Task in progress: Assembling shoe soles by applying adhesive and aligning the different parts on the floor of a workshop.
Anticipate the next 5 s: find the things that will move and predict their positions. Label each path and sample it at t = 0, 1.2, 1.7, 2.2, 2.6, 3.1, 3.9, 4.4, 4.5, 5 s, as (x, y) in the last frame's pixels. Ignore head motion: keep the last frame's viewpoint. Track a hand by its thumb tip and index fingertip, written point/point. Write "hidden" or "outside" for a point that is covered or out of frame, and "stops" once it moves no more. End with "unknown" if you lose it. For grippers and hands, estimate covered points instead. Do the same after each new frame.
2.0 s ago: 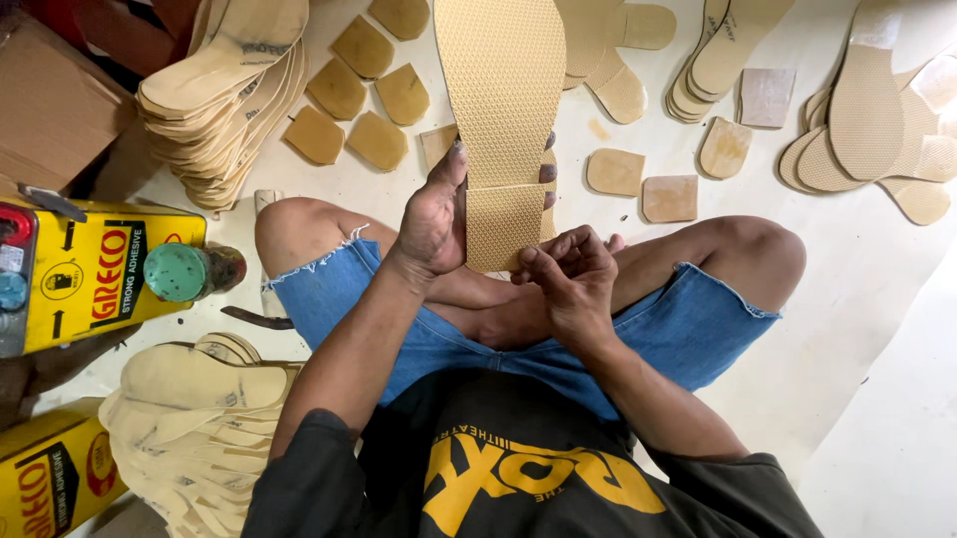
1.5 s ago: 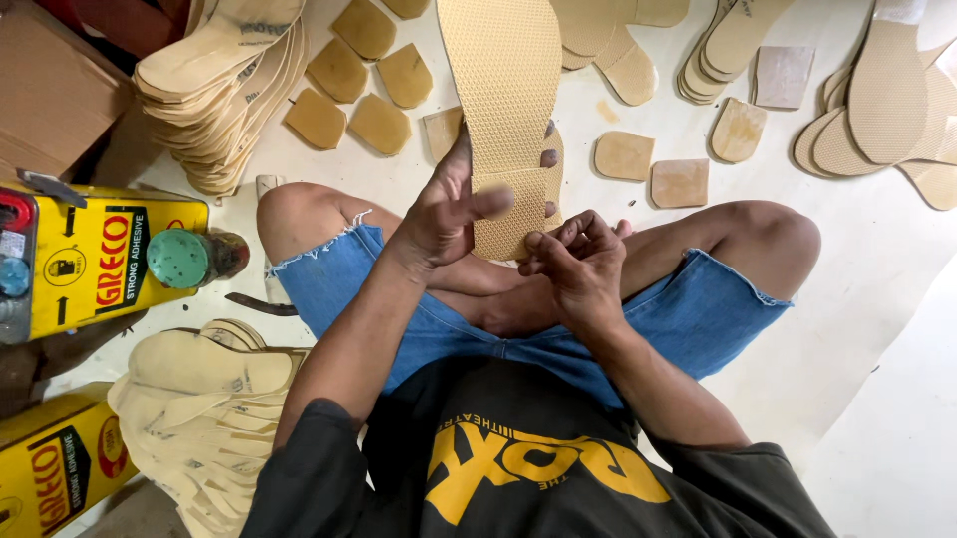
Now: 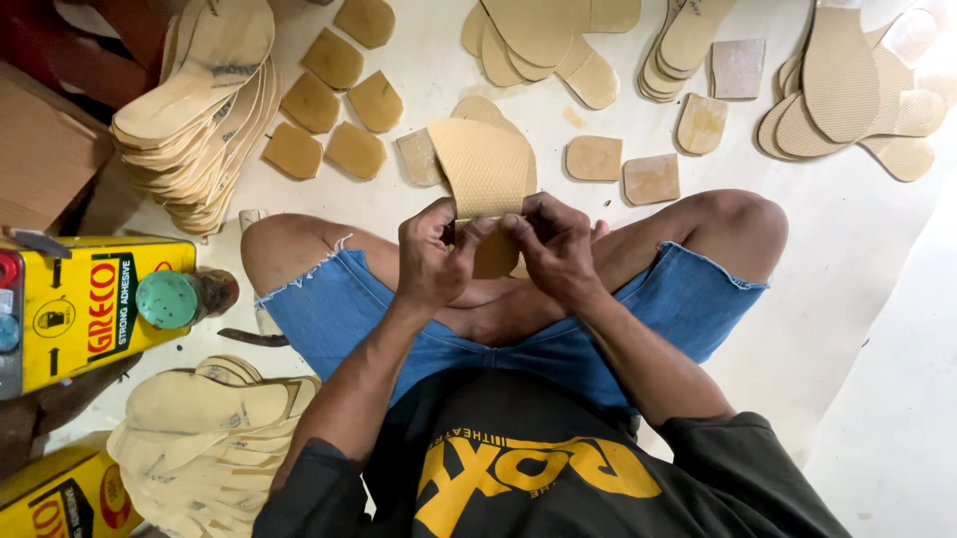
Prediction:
tan textured shoe sole: (486, 182) (646, 40) outside outside stops
rounded tan heel piece: (490, 250) (633, 66) hidden hidden hidden hidden hidden hidden hidden hidden
tan textured shoe sole: (526, 18) (526, 18) (526, 18) outside (467, 46) (437, 248) (396, 234) (388, 207) (375, 187) (362, 122)
square tan heel piece: (736, 69) (736, 69) (736, 69) (736, 69) (736, 69) (736, 69) (779, 29) (600, 41) (566, 80) (476, 234)
left hand: (499, 208)/(465, 236) (324, 223)/(294, 189) (286, 219)/(281, 203) (286, 216)/(281, 202) (323, 207)/(285, 178) (434, 261)/(455, 262) (350, 247)/(411, 240) (352, 222)/(407, 197) (345, 209)/(396, 180) (357, 152)/(417, 133)
right hand: (507, 214)/(513, 223) (644, 97)/(656, 79) (650, 55)/(667, 43) (531, 39)/outside (504, 60)/(491, 63) (627, 15)/(636, 3) (770, 29)/(804, 21) (608, 57)/(621, 21) (573, 100)/(592, 74) (491, 250)/(506, 226)

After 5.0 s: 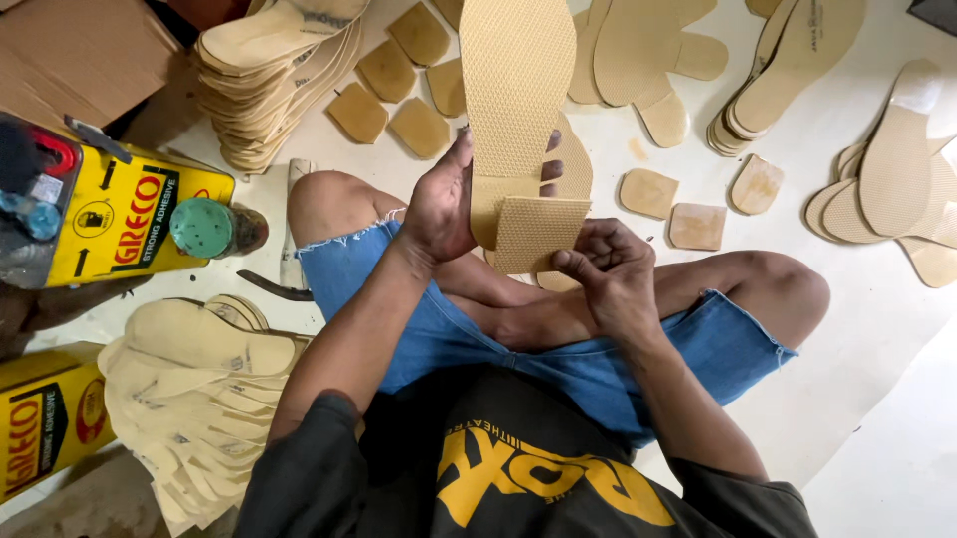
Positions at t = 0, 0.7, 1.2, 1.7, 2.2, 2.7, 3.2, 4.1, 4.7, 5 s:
tan textured shoe sole: (514, 97) (533, 121) (538, 119) (535, 119) (542, 124) (543, 124) (546, 124) (510, 172) (497, 216) (474, 215)
square tan heel piece: (538, 235) (518, 238) (522, 248) (517, 244) (517, 240) (516, 242) (516, 244) (501, 252) (495, 280) (488, 279)
left hand: (468, 126)/(531, 123) (488, 144)/(554, 140) (491, 147)/(554, 143) (486, 142)/(554, 148) (491, 145)/(560, 155) (496, 151)/(566, 162) (492, 156)/(557, 151) (534, 236)/(534, 206) (513, 247)/(517, 246) (488, 247)/(494, 250)
right hand: (558, 253)/(578, 234) (534, 256)/(551, 240) (541, 263)/(558, 250) (535, 261)/(553, 250) (537, 260)/(555, 248) (538, 261)/(555, 252) (538, 260)/(556, 250) (519, 261)/(537, 256) (497, 247)/(495, 252) (481, 251)/(488, 255)

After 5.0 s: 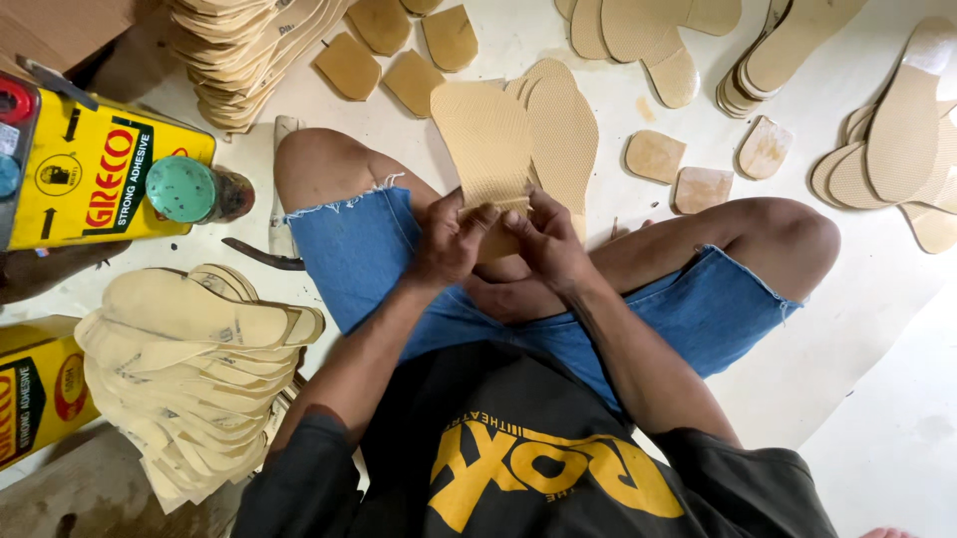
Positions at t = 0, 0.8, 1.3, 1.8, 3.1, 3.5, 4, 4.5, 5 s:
tan textured shoe sole: (487, 161) (485, 182) (500, 164) outside outside stops
square tan heel piece: (499, 233) (481, 233) (489, 200) outside (503, 7) stops
tan textured shoe sole: (640, 21) (640, 21) (640, 21) (640, 21) outside outside (435, 152) (394, 222) (361, 234)
rounded tan heel piece: (763, 148) (763, 148) (763, 148) (763, 148) (763, 148) (763, 148) (763, 148) (752, 149) (776, 100)
left hand: (502, 198)/(508, 201) (485, 207)/(474, 216) (481, 207)/(487, 190) outside (680, 34)/outside outside (366, 74)/(339, 33) (378, 183)/(308, 143) (352, 237)/(338, 224)
right hand: (493, 203)/(501, 207) (502, 201)/(507, 222) (485, 205)/(506, 228) (573, 151)/(564, 134) (571, 155)/(571, 157) (580, 139)/(577, 127) (665, 99)/(668, 107) (774, 119)/(803, 125) (782, 106)/(817, 93)

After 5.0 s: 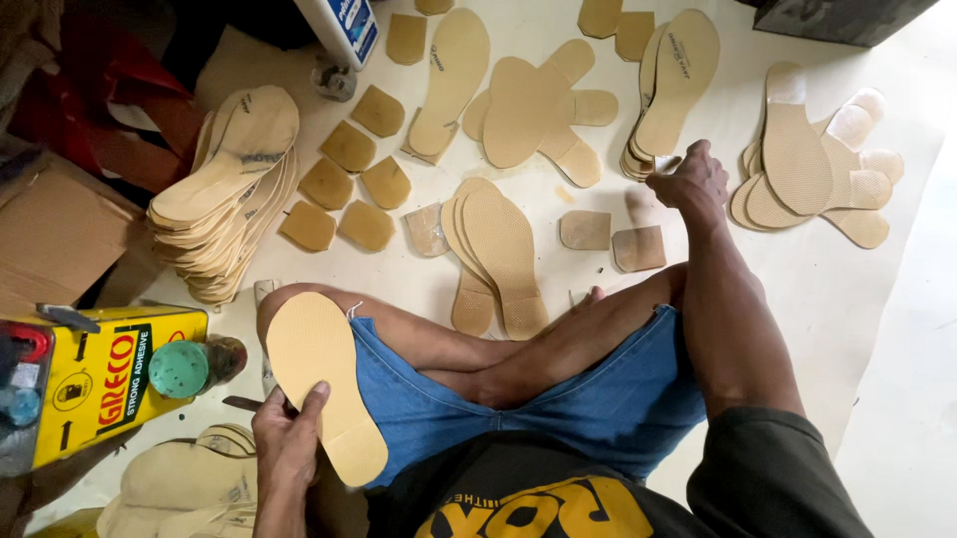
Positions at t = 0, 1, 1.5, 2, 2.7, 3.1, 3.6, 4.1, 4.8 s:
tan textured shoe sole: (325, 386) (384, 237) (418, 196) (435, 203) (441, 210) stops
rounded tan heel piece: (667, 166) (523, 227) (489, 278) (473, 294) (476, 297) (475, 298) (473, 300) (474, 304) (465, 311)
left hand: (322, 386)/(310, 375) (361, 257)/(401, 228) (393, 227)/(414, 198) (404, 231)/(423, 198) (410, 244)/(430, 204) (412, 244)/(434, 207) (414, 244)/(435, 208) (416, 244)/(443, 212) (416, 249)/(462, 231)
right hand: (660, 180)/(686, 163) (527, 245)/(539, 229) (497, 288)/(511, 268) (484, 306)/(495, 288) (487, 308)/(498, 291) (487, 308)/(498, 291) (484, 309)/(495, 292) (487, 311)/(498, 295) (490, 316)/(502, 300)

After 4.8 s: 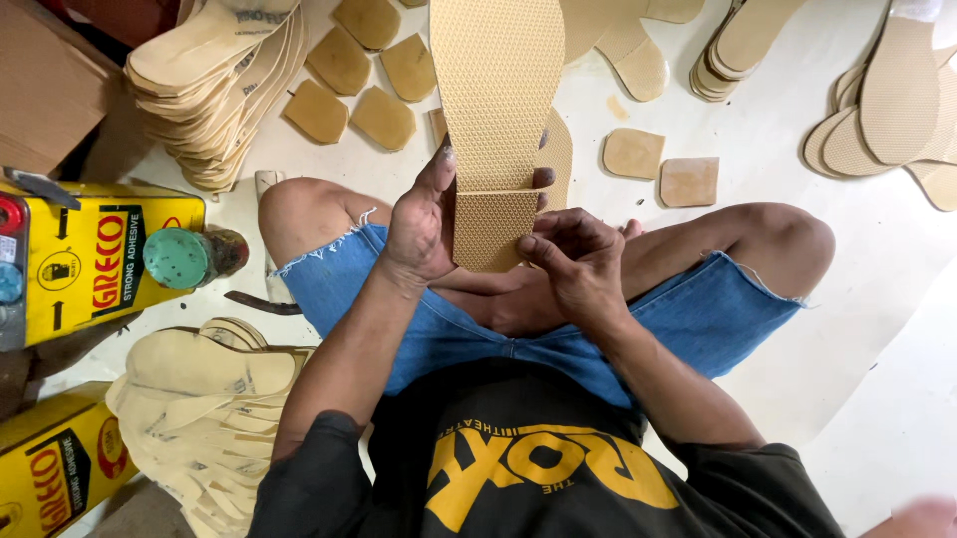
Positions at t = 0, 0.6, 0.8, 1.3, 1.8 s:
tan textured shoe sole: (496, 108) (499, 107) (496, 105) (481, 124) (406, 109)
left hand: (454, 150)/(513, 132) (458, 151)/(511, 128) (458, 160)/(502, 120) (518, 212)/(515, 154) (494, 194)/(436, 129)
right hand: (524, 240)/(540, 223) (523, 235)/(539, 222) (525, 233)/(540, 221) (526, 234)/(552, 224) (517, 237)/(555, 206)

